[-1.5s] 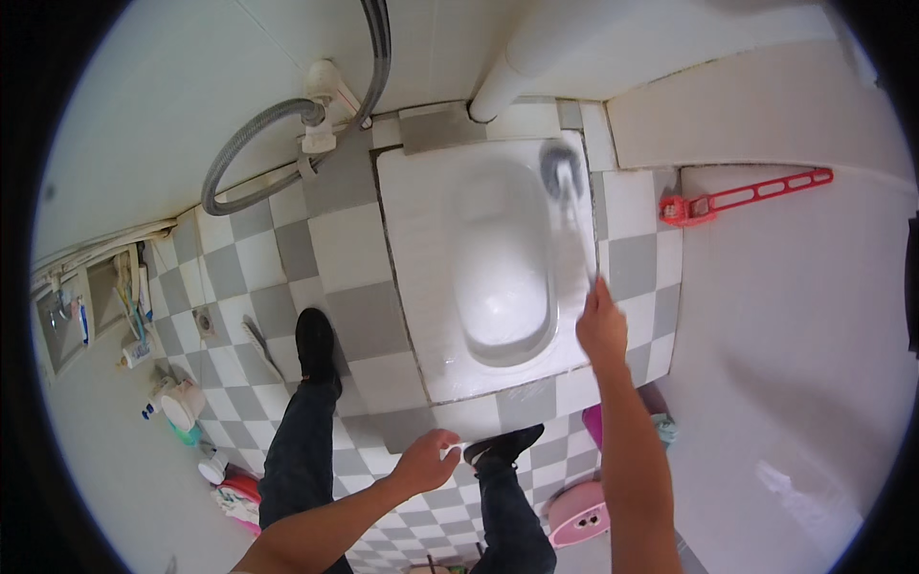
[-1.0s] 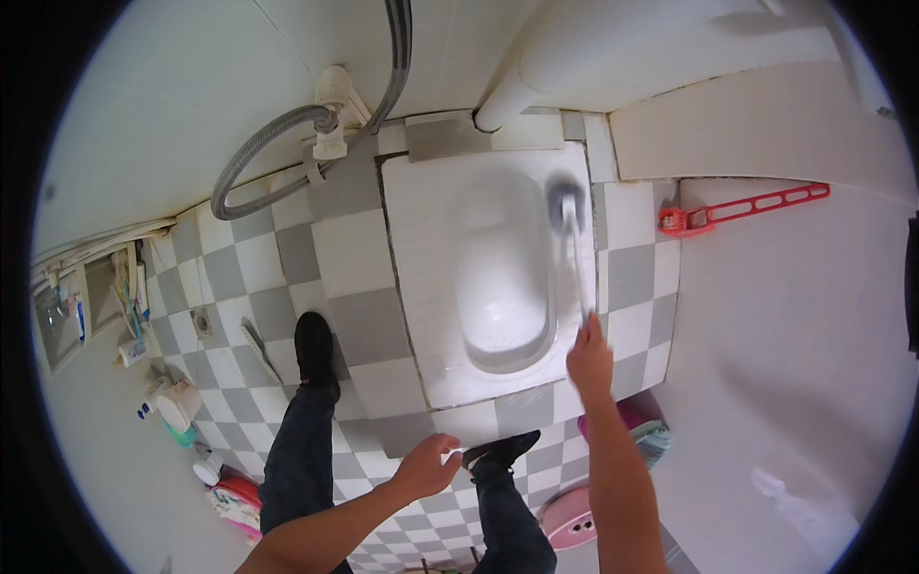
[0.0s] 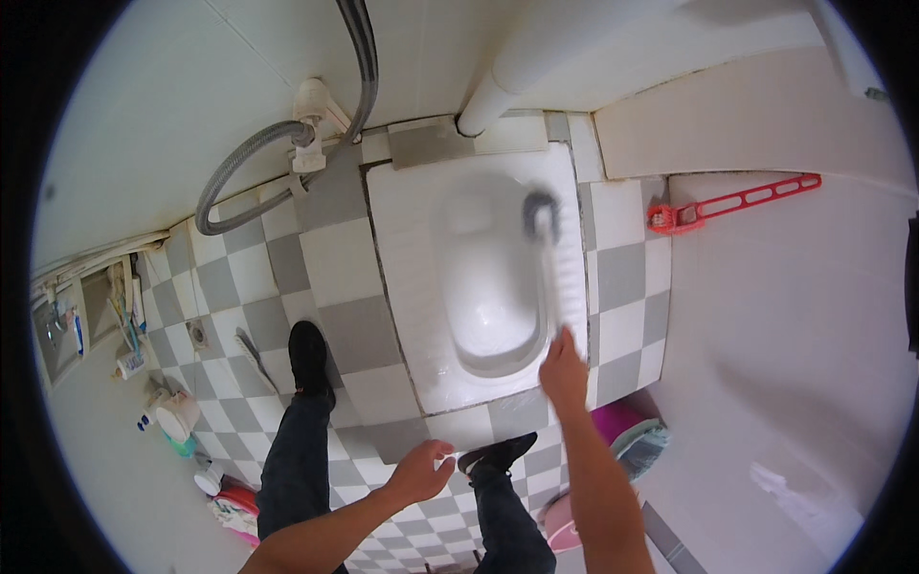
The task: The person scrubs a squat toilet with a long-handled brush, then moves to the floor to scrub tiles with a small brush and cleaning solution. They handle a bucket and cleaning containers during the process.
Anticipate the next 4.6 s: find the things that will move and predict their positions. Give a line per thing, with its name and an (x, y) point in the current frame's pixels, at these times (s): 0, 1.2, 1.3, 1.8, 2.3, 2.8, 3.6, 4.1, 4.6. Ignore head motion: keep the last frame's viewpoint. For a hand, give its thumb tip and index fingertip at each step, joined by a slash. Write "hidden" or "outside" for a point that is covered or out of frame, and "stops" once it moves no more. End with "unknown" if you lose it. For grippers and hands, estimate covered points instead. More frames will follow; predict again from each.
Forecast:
long white toilet brush with gray bristles: (550, 264) (418, 270) (423, 230) (438, 239) (457, 239) (496, 268) (498, 242) (482, 244) (484, 279)
left hand: (452, 460)/(449, 450) (440, 461)/(438, 452) (440, 462)/(438, 453) (430, 467)/(427, 457) (429, 470)/(424, 461) (433, 471)/(428, 459) (442, 471)/(438, 458) stops
right hand: (552, 342)/(564, 323) (447, 354)/(457, 332) (442, 314)/(454, 296) (456, 331)/(467, 314) (464, 323)/(477, 304) (512, 328)/(518, 310) (514, 289)/(517, 269) (506, 282)/(513, 277) (514, 343)/(518, 328)

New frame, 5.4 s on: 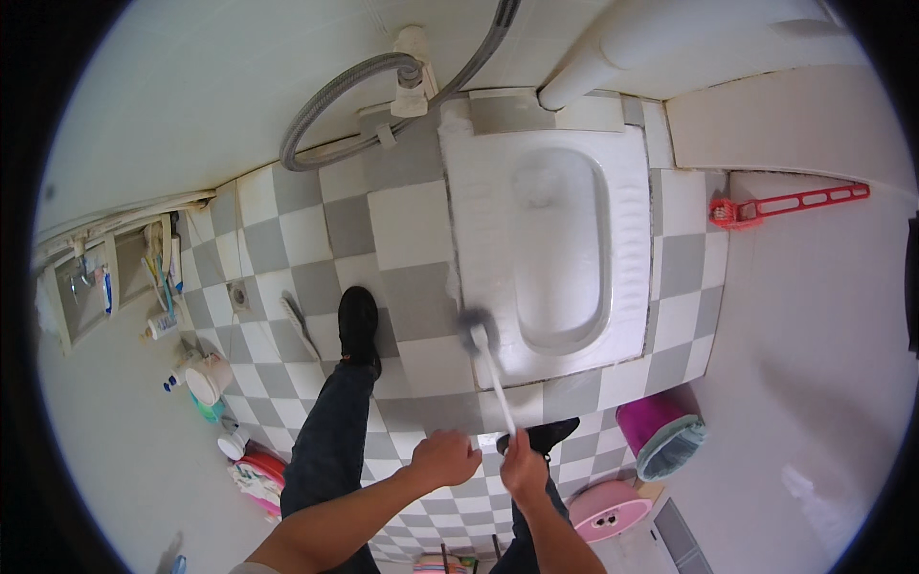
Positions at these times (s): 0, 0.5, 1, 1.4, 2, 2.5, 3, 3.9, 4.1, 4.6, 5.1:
long white toilet brush with gray bristles: (492, 373) (523, 355) (559, 243) (538, 208) (556, 225) (583, 357) (558, 292) (542, 310) (578, 363) (591, 320) (601, 265)
left hand: (478, 454)/(465, 456) (471, 459)/(458, 462) (476, 453)/(462, 459) (484, 451)/(473, 457) (492, 452)/(484, 454) (491, 453)/(484, 456) (492, 450)/(482, 456) (500, 446)/(495, 448) (499, 445)/(493, 450) (495, 442)/(490, 444) (493, 432)/(489, 431)
right hand: (511, 441)/(516, 429) (518, 423)/(522, 414) (572, 296)/(575, 285) (537, 246)/(542, 244) (572, 272)/(575, 263) (596, 419)/(604, 401) (581, 360)/(587, 340) (564, 375)/(567, 359) (595, 425)/(600, 411) (579, 377)/(574, 384) (596, 321)/(586, 328)

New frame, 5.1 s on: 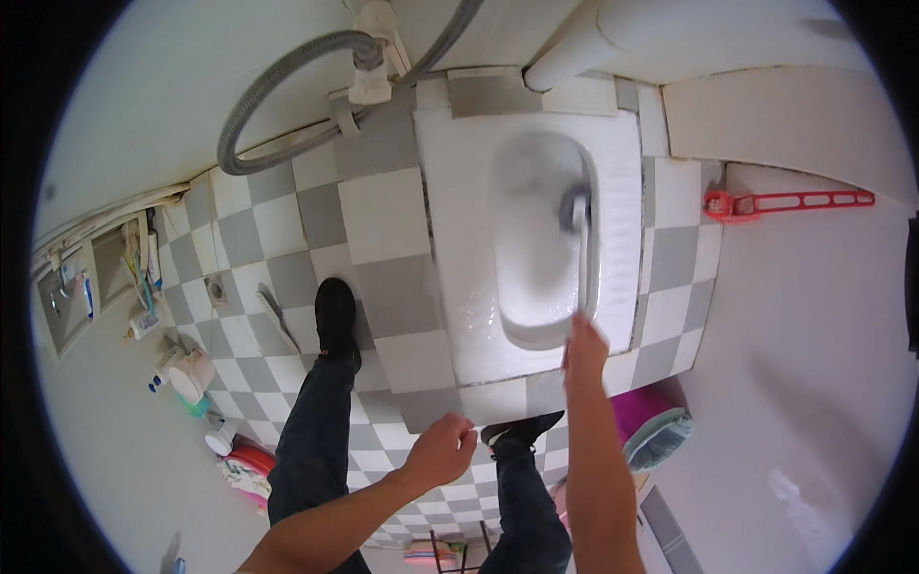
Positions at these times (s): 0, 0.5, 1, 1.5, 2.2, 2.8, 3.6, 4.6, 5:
long white toilet brush with gray bristles: (583, 255) (567, 205) (563, 268) (531, 197) (521, 350) (517, 352) (541, 359) (558, 349) (567, 353)
left hand: (472, 432)/(468, 430) (469, 431)/(466, 430) (469, 424)/(466, 422) (471, 426)/(466, 424) (469, 435)/(466, 432) (467, 438)/(463, 437) (460, 421)/(459, 422) (465, 412)/(462, 415) (464, 413)/(463, 416)
right hand: (578, 315)/(567, 320) (564, 261)/(555, 271) (554, 322)/(543, 322) (555, 236)/(558, 227) (548, 415)/(550, 396) (536, 423)/(537, 403) (561, 424)/(560, 422) (602, 377)/(610, 384) (604, 381)/(611, 385)

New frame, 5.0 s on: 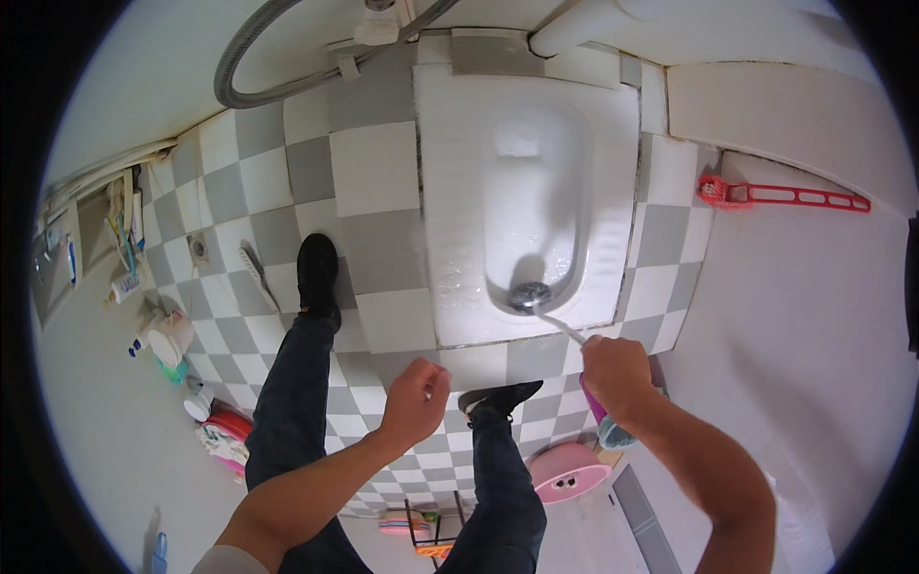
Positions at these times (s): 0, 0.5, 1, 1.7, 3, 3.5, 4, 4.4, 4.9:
long white toilet brush with gray bristles: (554, 321) (509, 173) (556, 223) (541, 165) (561, 319) (569, 227) (512, 158) (562, 194) (532, 180)
right hand: (590, 353)/(597, 358) (512, 233)/(495, 254) (596, 283)/(600, 265) (571, 221)/(573, 196) (557, 373)/(548, 368) (557, 273)/(546, 273) (505, 204)/(496, 216) (569, 260)/(577, 240) (559, 219)/(553, 219)

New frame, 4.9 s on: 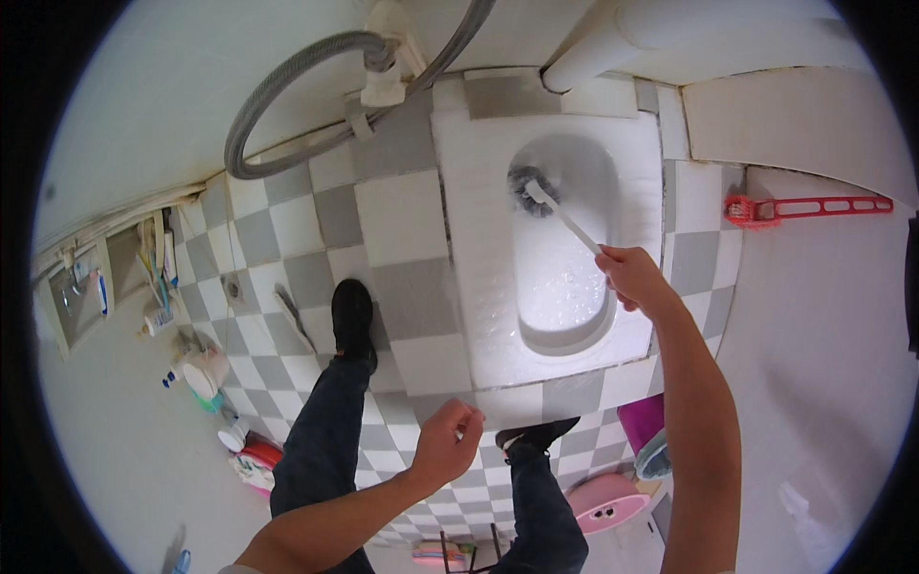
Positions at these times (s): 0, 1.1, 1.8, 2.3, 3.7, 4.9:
long white toilet brush with gray bristles: (569, 222) (559, 217) (571, 207) (594, 239) (585, 372) (636, 293)
right hand: (597, 261)/(591, 261) (588, 272)/(592, 250) (578, 249)/(567, 252) (625, 297)/(625, 263) (618, 428)/(614, 397) (665, 346)/(662, 318)

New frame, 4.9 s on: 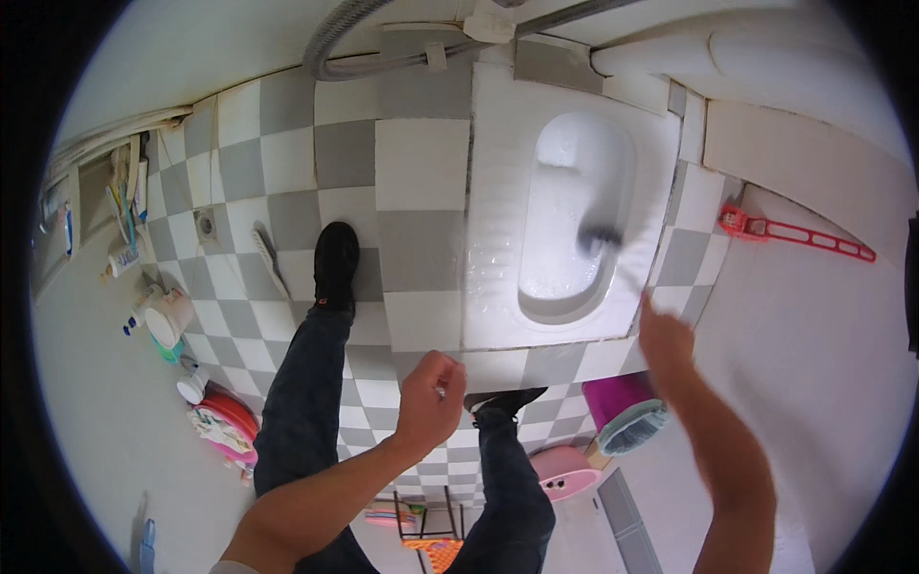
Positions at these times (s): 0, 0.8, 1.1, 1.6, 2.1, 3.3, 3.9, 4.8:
long white toilet brush with gray bristles: (622, 268) (615, 293) (618, 292) (594, 334) (577, 174) (589, 288) (577, 301) (520, 310)
right hand: (645, 322)/(643, 295) (648, 354)/(649, 339) (645, 356)/(648, 342) (623, 379)/(625, 368) (598, 211)/(602, 198) (581, 325)/(574, 329) (570, 333)/(558, 331) (508, 350)/(498, 352)

